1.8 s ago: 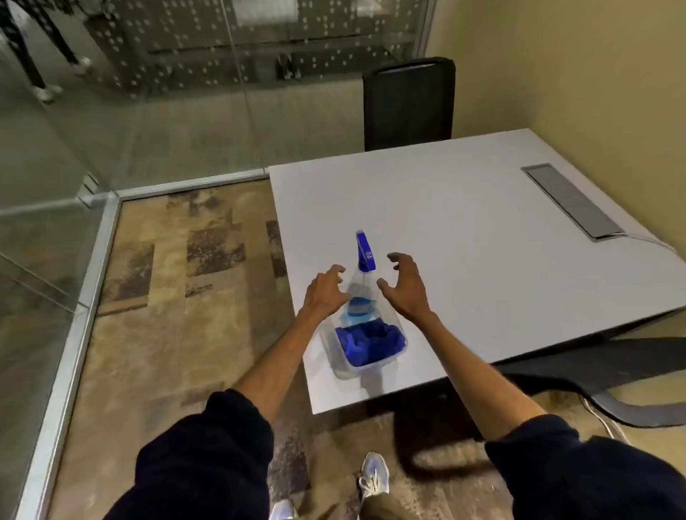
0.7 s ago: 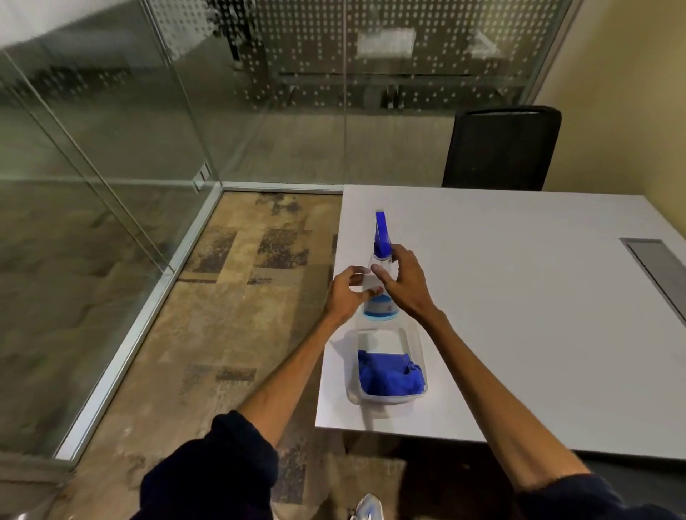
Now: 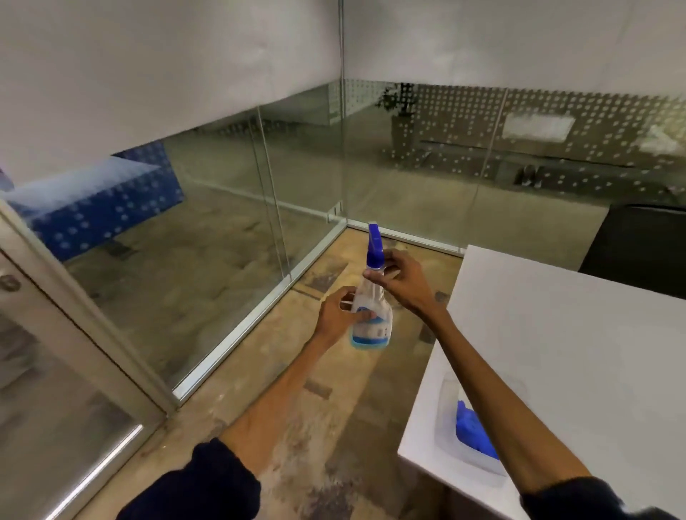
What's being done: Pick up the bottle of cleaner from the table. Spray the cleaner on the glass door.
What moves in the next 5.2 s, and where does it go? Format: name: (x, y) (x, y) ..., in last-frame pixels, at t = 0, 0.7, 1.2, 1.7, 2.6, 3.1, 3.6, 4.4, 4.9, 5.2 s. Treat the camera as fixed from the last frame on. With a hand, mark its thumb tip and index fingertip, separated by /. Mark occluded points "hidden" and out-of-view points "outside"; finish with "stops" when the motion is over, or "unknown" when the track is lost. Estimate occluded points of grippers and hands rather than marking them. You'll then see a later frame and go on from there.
spray bottle with blue nozzle: (372, 300) (42, 389) outside outside hidden hidden hidden outside outside outside
left hand: (375, 315)/(363, 298) (56, 407)/(37, 384) outside outside unknown
right hand: (364, 273)/(373, 258) outside/(17, 304) outside outside unknown

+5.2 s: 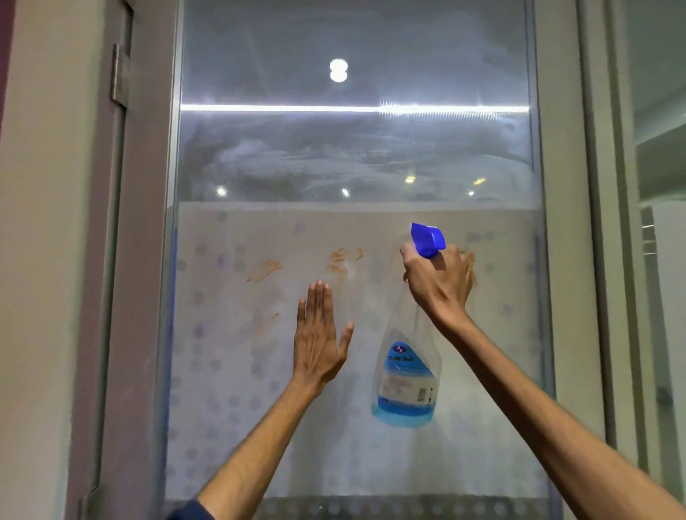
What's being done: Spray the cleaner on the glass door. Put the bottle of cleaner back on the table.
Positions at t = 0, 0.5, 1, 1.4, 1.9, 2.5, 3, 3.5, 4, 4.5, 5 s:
spray bottle with blue nozzle: (411, 337) (457, 340) (479, 384) (498, 456) outside hidden hidden hidden hidden hidden hidden
left hand: (347, 323)/(323, 288) (350, 320)/(323, 288) (388, 339)/(365, 301) (470, 403)/(464, 411) outside unknown
right hand: (413, 249)/(411, 273) (459, 255)/(460, 276) (464, 290)/(466, 305) (473, 348)/(478, 368) (562, 428)/(590, 481) unknown

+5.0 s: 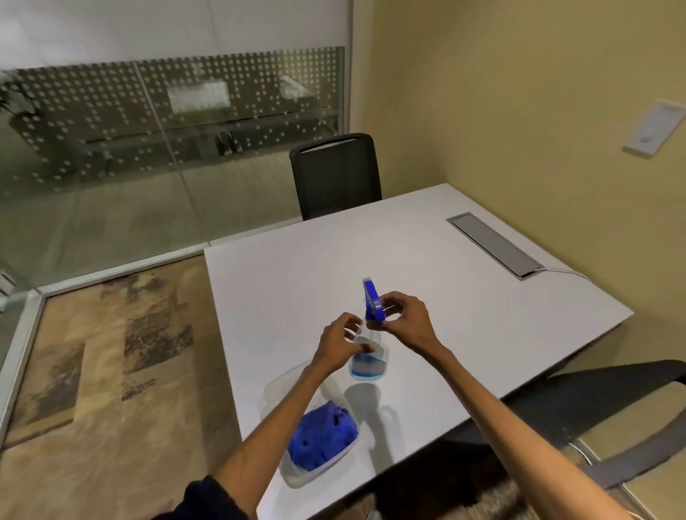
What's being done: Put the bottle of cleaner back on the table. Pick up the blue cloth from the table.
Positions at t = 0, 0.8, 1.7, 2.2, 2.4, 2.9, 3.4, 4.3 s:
blue cloth: (322, 435) (322, 435) (322, 435) (314, 437) (314, 431) (296, 383) (259, 392) outside
left hand: (376, 343)/(361, 323) (371, 348)/(358, 336) (301, 402)/(304, 393) (321, 453)/(303, 435) (312, 445)/(303, 430) (274, 373)/(263, 375) (222, 374)/(226, 394) outside
right hand: (368, 326)/(375, 308) (367, 330)/(372, 315) (324, 401)/(321, 399) (328, 441)/(327, 428) (328, 425)/(326, 419) (306, 372)/(306, 372) (270, 370)/(263, 369) outside

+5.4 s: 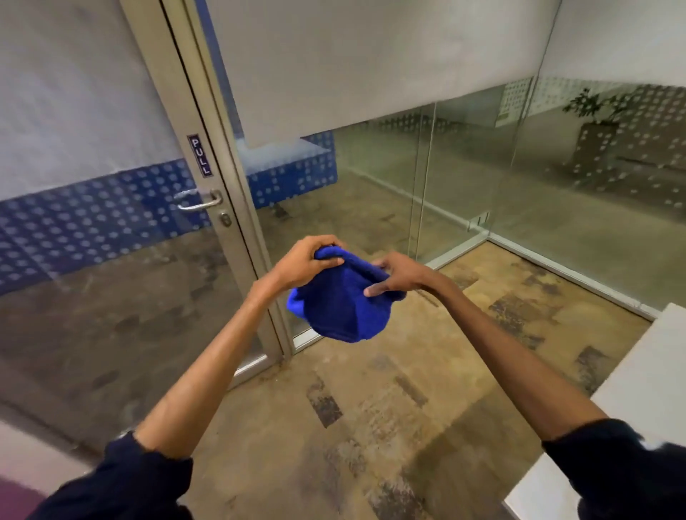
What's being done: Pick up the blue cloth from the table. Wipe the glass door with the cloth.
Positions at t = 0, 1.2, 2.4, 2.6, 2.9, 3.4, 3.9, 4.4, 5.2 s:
blue cloth: (343, 297) (191, 193) outside outside outside outside outside outside outside
left hand: (341, 260)/(342, 259) (115, 177)/(75, 148) outside outside outside outside outside outside outside
right hand: (367, 296)/(367, 285) (223, 144)/(229, 131) outside outside outside outside outside outside outside

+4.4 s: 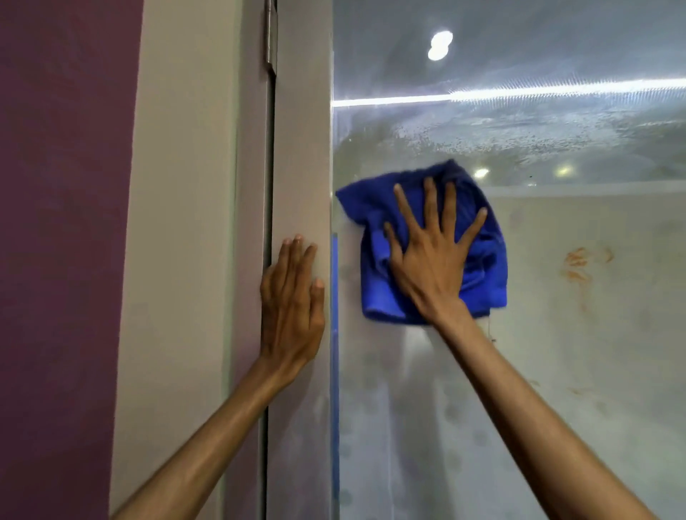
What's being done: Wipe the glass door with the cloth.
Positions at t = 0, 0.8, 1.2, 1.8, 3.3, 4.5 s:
blue cloth: (429, 244) (470, 269) (491, 435) (610, 331) (592, 374) outside
left hand: (312, 281)/(307, 245) (308, 362)/(305, 323) (322, 358)/(315, 316) (388, 313)/(379, 272) (430, 311)/(414, 271) (635, 311)/(623, 268)
right hand: (389, 225)/(401, 191) (438, 246)/(448, 211) (454, 419)/(461, 370) (574, 316)/(581, 269) (550, 368)/(548, 323) outside

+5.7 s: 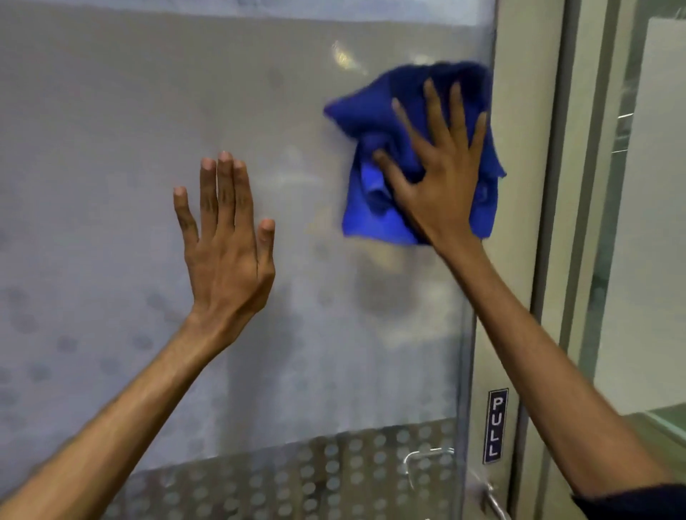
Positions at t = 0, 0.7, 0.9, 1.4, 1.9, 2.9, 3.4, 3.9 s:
blue cloth: (418, 155) (424, 258) (405, 307) (353, 381) (272, 392) (185, 354) (125, 429) (40, 251)
left hand: (259, 214)/(229, 160) (282, 360)/(254, 318) (288, 344)/(262, 302) (238, 365)/(211, 325) (131, 385)/(102, 343) outside outside outside
right hand: (382, 147)/(401, 102) (415, 253)/(425, 197) (394, 314)/(399, 261) (344, 385)/(330, 335) (252, 396)/(232, 352) (155, 340)/(166, 293) (74, 459)/(76, 407) outside

